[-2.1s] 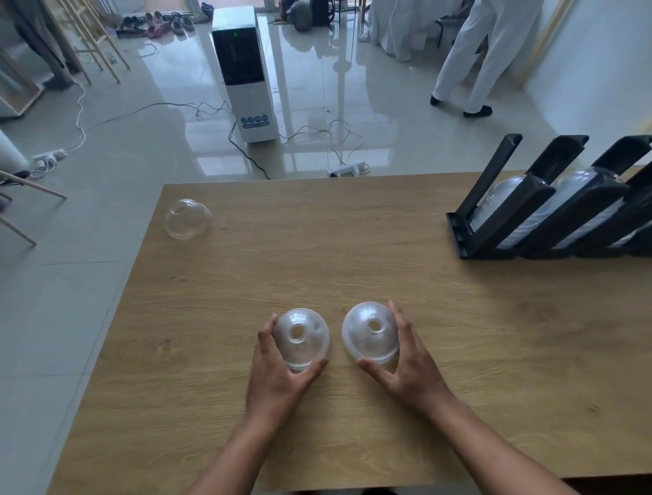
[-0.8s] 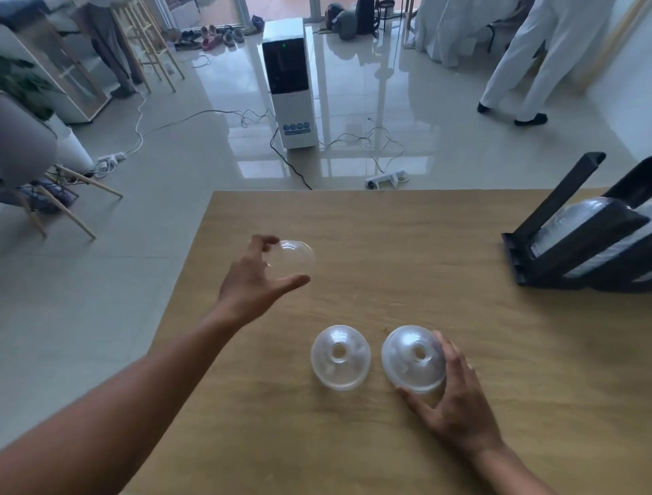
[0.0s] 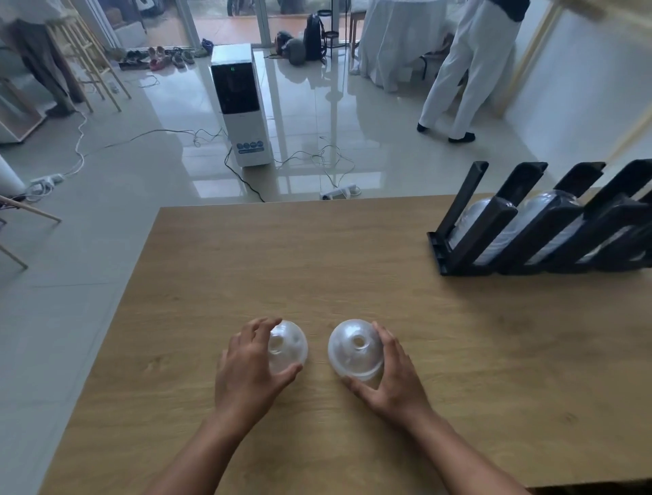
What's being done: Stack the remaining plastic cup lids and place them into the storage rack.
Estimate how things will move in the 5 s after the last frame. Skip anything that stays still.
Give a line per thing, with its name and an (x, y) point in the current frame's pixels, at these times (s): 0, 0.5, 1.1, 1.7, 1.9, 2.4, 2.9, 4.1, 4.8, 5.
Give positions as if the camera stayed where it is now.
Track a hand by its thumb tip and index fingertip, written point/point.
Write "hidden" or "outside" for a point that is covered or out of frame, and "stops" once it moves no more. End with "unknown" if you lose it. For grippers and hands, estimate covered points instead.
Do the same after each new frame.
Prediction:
stack of clear dome lids: (356, 349) (359, 350) (366, 353) (366, 353) (374, 342) (486, 184) (515, 166) (502, 199) (500, 207) (501, 206)
left hand: (303, 365)/(281, 317) (373, 376)/(344, 321) (374, 385)/(346, 320) (372, 387)/(344, 326) (386, 379)/(353, 318) (486, 182)/(462, 156) (517, 151)/(490, 152) (500, 187)/(482, 198) (487, 202)/(484, 205) (490, 200)/(491, 203)
right hand: (343, 379)/(374, 322) (393, 329)/(398, 332) (381, 345)/(378, 356) (381, 345)/(381, 346) (393, 336)/(392, 334) (531, 165)/(514, 193) (551, 139)/(541, 165) (539, 177)/(547, 183) (535, 187)/(541, 203) (538, 189)/(544, 200)

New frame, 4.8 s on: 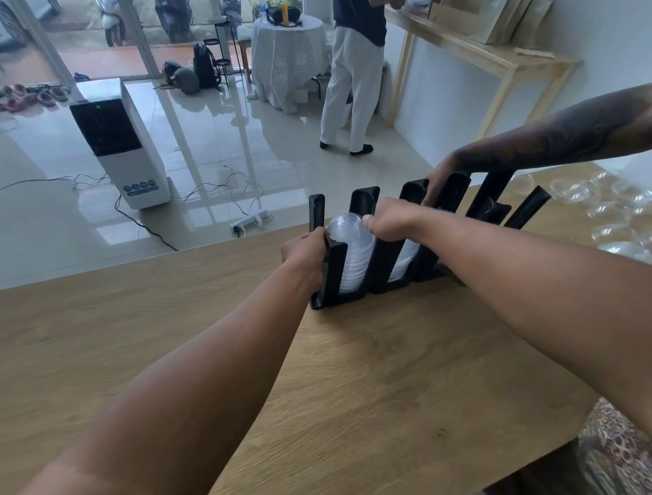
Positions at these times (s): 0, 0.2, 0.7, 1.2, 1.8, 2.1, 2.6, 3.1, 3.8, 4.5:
stack of clear dome lids: (107, 467) (107, 467) (107, 467) (107, 467) (103, 470) (110, 473) (181, 423) (318, 294) (426, 179) (411, 211)
left hand: (327, 235)/(323, 240) (326, 233)/(327, 237) (266, 237)/(275, 240) (61, 349)/(68, 362) (80, 454)/(89, 467) (90, 456)/(95, 471) (164, 402)/(172, 411) (301, 259)/(297, 273) (418, 143)/(392, 172) (399, 189)/(389, 203)
right hand: (365, 214)/(378, 226) (367, 216)/(379, 224) (366, 186)/(375, 194) (186, 285)/(202, 283) (112, 448)/(141, 448) (110, 463)/(147, 448) (181, 416)/(207, 416) (329, 277)/(341, 289) (439, 149)/(445, 167) (420, 193)/(425, 200)

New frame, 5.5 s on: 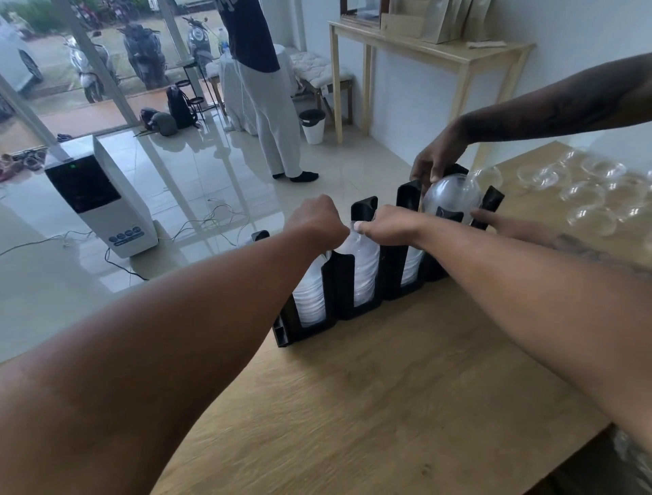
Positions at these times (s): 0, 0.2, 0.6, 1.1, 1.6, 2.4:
left hand: (342, 230)/(331, 232) (350, 224)/(330, 231) (348, 230)/(325, 236) (349, 226)/(325, 236) (354, 223)/(333, 222) (344, 244)/(328, 241)
right hand: (355, 222)/(372, 233) (350, 214)/(366, 217) (340, 212)/(361, 230) (338, 210)/(359, 233) (341, 207)/(357, 234) (361, 230)/(374, 233)

